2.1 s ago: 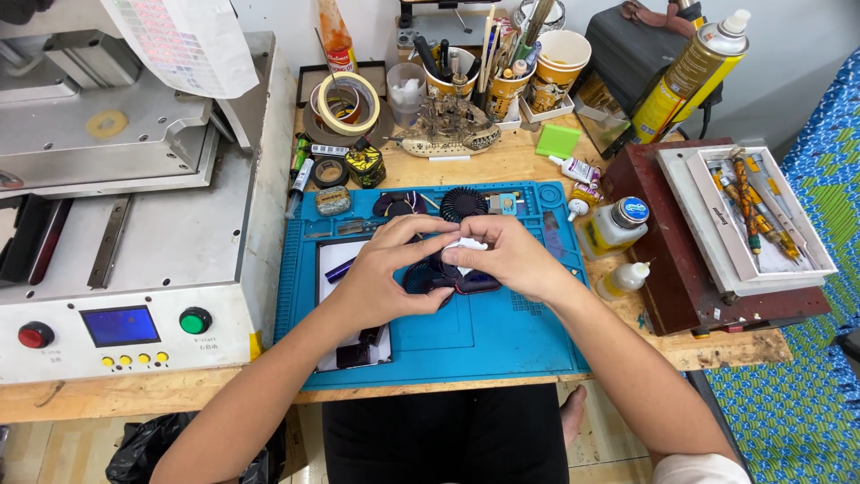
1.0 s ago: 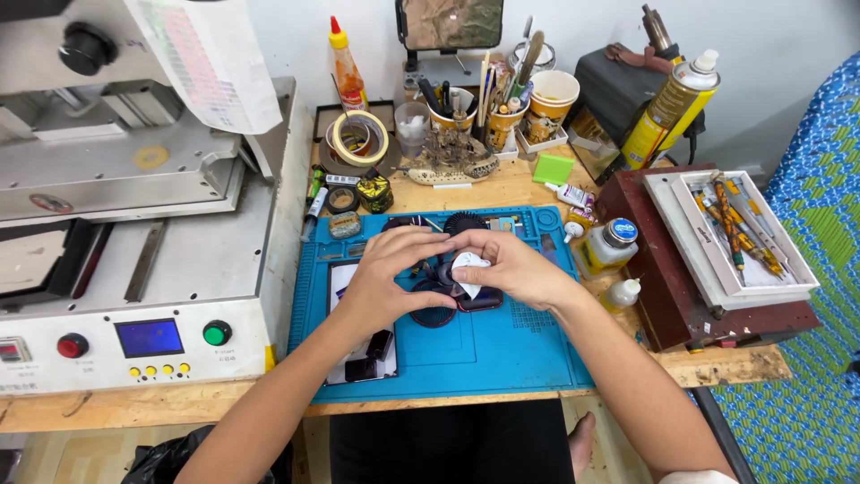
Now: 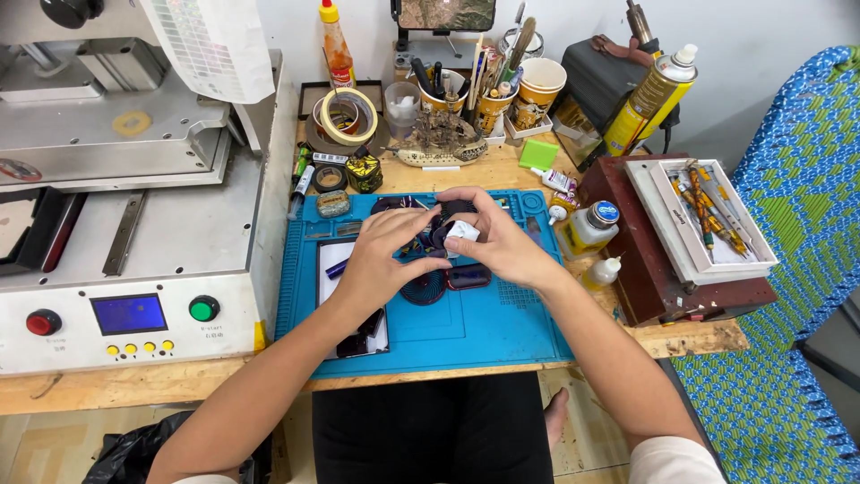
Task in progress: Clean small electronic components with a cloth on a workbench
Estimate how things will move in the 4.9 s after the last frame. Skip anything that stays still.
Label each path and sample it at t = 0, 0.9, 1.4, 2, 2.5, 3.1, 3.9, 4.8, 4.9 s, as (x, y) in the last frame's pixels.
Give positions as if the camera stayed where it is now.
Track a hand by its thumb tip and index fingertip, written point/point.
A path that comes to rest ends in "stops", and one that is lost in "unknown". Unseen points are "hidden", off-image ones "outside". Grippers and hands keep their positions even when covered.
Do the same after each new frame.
small dark fan blade: (433, 237) (434, 245) (435, 250) (432, 253) (434, 259) (430, 262) (429, 257) (430, 254) (428, 250)
left hand: (445, 264)/(437, 208) (456, 273)/(443, 216) (456, 274)/(445, 223) (456, 277)/(440, 228) (458, 280)/(448, 233) (461, 284)/(446, 239) (456, 278)/(440, 233) stops
right hand: (442, 241)/(438, 192) (447, 234)/(436, 208) (447, 238)/(431, 213) (435, 255)/(437, 225) (439, 241)/(442, 223) (432, 259)/(436, 230) (431, 246)/(431, 221) (461, 221)/(439, 222) (458, 232)/(439, 219)

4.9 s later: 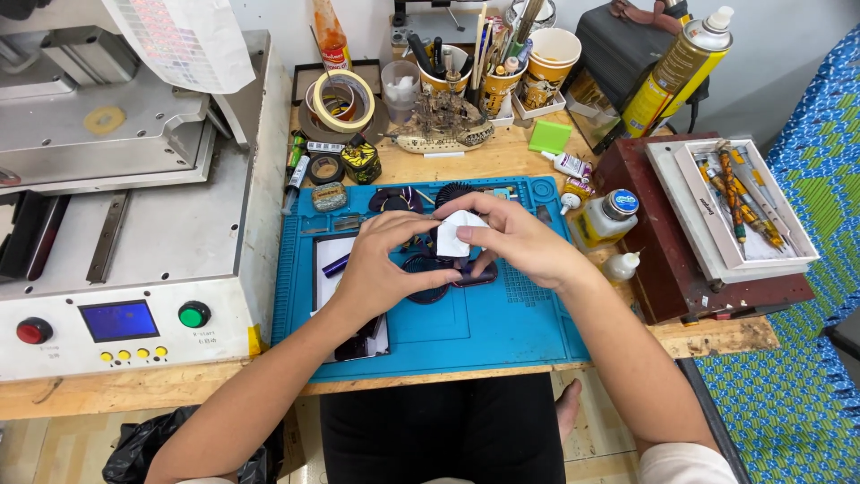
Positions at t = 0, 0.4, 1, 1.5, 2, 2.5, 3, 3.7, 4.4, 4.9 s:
right hand: (458, 230)/(438, 214) (441, 244)/(430, 218) (446, 240)/(436, 213) (455, 250)/(434, 213) (448, 253)/(430, 213) (443, 238)/(435, 214) (434, 249)/(432, 218) (442, 238)/(432, 218) stops

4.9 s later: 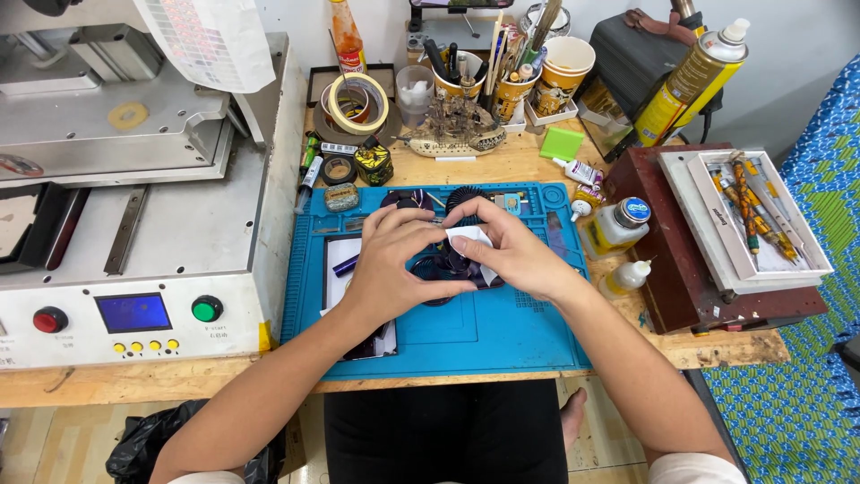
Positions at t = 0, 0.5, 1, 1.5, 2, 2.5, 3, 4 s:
white cleaning cloth: (470, 246) (459, 251) (469, 247) (474, 253) (470, 249) (466, 248) (483, 258) (500, 268)
small dark fan blade: (445, 259) (439, 255) (446, 256) (445, 252) (445, 256) (446, 260) (447, 248) (439, 241)
left hand: (471, 287)/(448, 239) (467, 279)/(448, 232) (468, 282)/(449, 237) (465, 279)/(448, 231) (469, 283)/(448, 237) (471, 285)/(452, 244) (464, 279)/(448, 229) (460, 267)/(443, 219)
right hand: (457, 237)/(446, 217) (447, 258)/(436, 222) (454, 235)/(439, 215) (456, 239)/(436, 212) (453, 238)/(437, 217) (451, 237)/(442, 222) (462, 235)/(441, 207) (491, 290)/(482, 251)

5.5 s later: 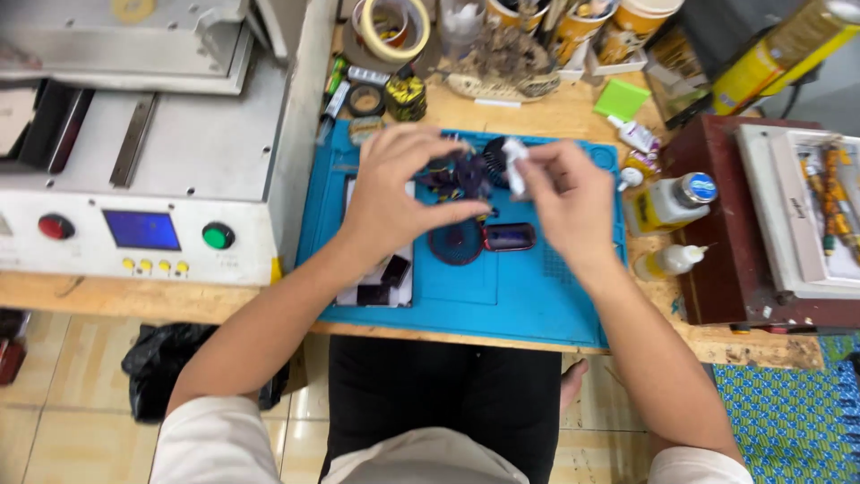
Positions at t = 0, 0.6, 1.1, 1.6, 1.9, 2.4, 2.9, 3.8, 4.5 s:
white cleaning cloth: (515, 165) (544, 167) (558, 170) (551, 164) (549, 164) (544, 168) (528, 168) (496, 195) (486, 200)
small dark fan blade: (457, 176) (368, 222) (372, 241) (356, 233) stops
purple cylindrical battery: (372, 206) (372, 206) (372, 206) (372, 206) (372, 206) (372, 206) (375, 203) (490, 204) (483, 209)
left hand: (485, 214)/(463, 150) (378, 257)/(378, 208) (370, 275)/(381, 213) (395, 176)/(399, 150) (373, 165)/(396, 156) (335, 208)/(385, 189) (347, 220)/(385, 192) (485, 242)/(489, 169) (483, 240)/(486, 179)
right hand: (520, 164)/(521, 156) (557, 128)/(556, 146) (555, 125)/(561, 146) (557, 124)/(552, 146) (555, 125)/(548, 146) (548, 129)/(543, 152) (540, 138)/(528, 158) (499, 188)/(506, 179) (483, 185)/(486, 185)

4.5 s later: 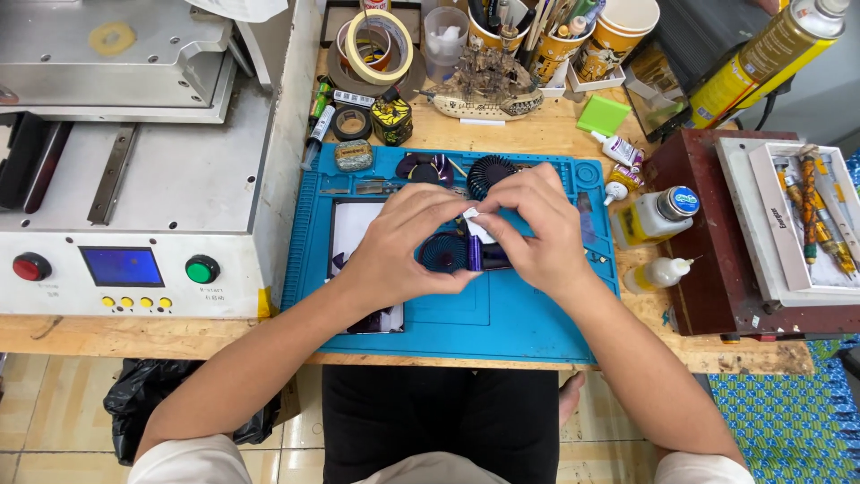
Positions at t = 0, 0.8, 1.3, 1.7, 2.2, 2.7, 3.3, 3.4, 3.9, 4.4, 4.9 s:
white cleaning cloth: (477, 225) (545, 207) (488, 208) (462, 219) (468, 230) (477, 214) (481, 207) (481, 210) (462, 235) (456, 231) (461, 225)
purple cylindrical battery: (474, 242) (454, 218) (472, 226) (473, 224) (475, 228) (477, 228) (474, 226) (475, 226) (486, 239) (476, 232) (487, 234)
left hand: (475, 264)/(476, 204) (459, 242)/(449, 178) (469, 248)/(475, 193) (466, 245)/(474, 191) (466, 245)/(480, 193) (466, 247)/(479, 194) (468, 248)/(476, 192) (466, 246)/(475, 192) (480, 258)/(487, 202) (460, 250)/(477, 200) (489, 279)/(485, 189)
right hand: (473, 210)/(476, 210) (575, 197)/(576, 193) (496, 203)/(496, 197) (484, 217)/(487, 209) (459, 220)/(441, 216) (474, 208)/(456, 204) (475, 210)/(500, 196) (467, 216)/(479, 205) (483, 210)/(459, 218) (467, 208)/(454, 215) (487, 198)/(463, 212)

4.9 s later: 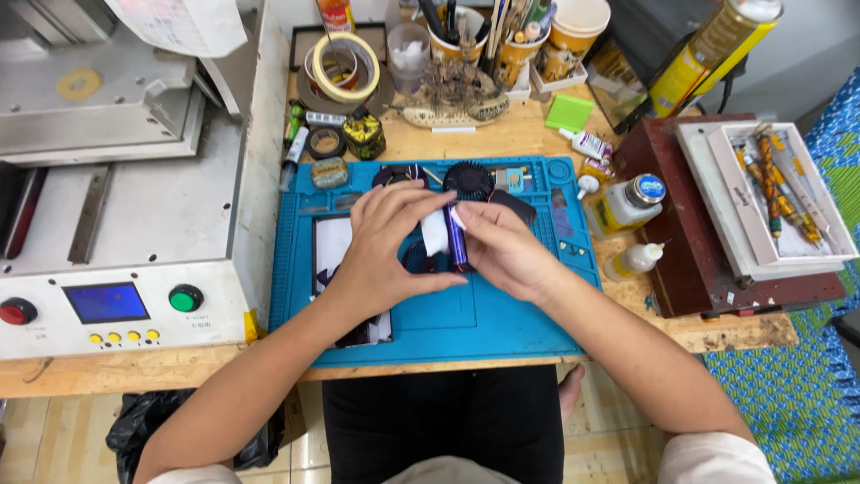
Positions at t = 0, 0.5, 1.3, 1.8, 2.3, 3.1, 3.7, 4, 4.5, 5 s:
white cleaning cloth: (435, 231) (429, 239) (426, 245) (426, 251) (428, 242) (410, 237) (414, 238) (445, 211) (446, 221) (417, 246)
purple cylindrical battery: (457, 238) (450, 240) (444, 242) (445, 249) (444, 241) (425, 213) (428, 220) (444, 239) (444, 243) (435, 229)
left hand: (466, 282)/(452, 195) (461, 274)/(453, 200) (451, 259)/(447, 206) (460, 275)/(451, 211) (453, 264)/(450, 203) (434, 229)/(423, 184) (435, 233)/(427, 187) (441, 245)/(445, 207) (440, 246)/(442, 209) (454, 251)/(440, 194)
right hand: (458, 203)/(436, 219) (451, 210)/(433, 227) (443, 213)/(432, 230) (438, 222)/(430, 245) (447, 218)/(432, 233) (425, 233)/(410, 229) (426, 237)/(419, 239) (438, 224)/(433, 219) (433, 231)/(432, 228) (435, 244)/(421, 239)

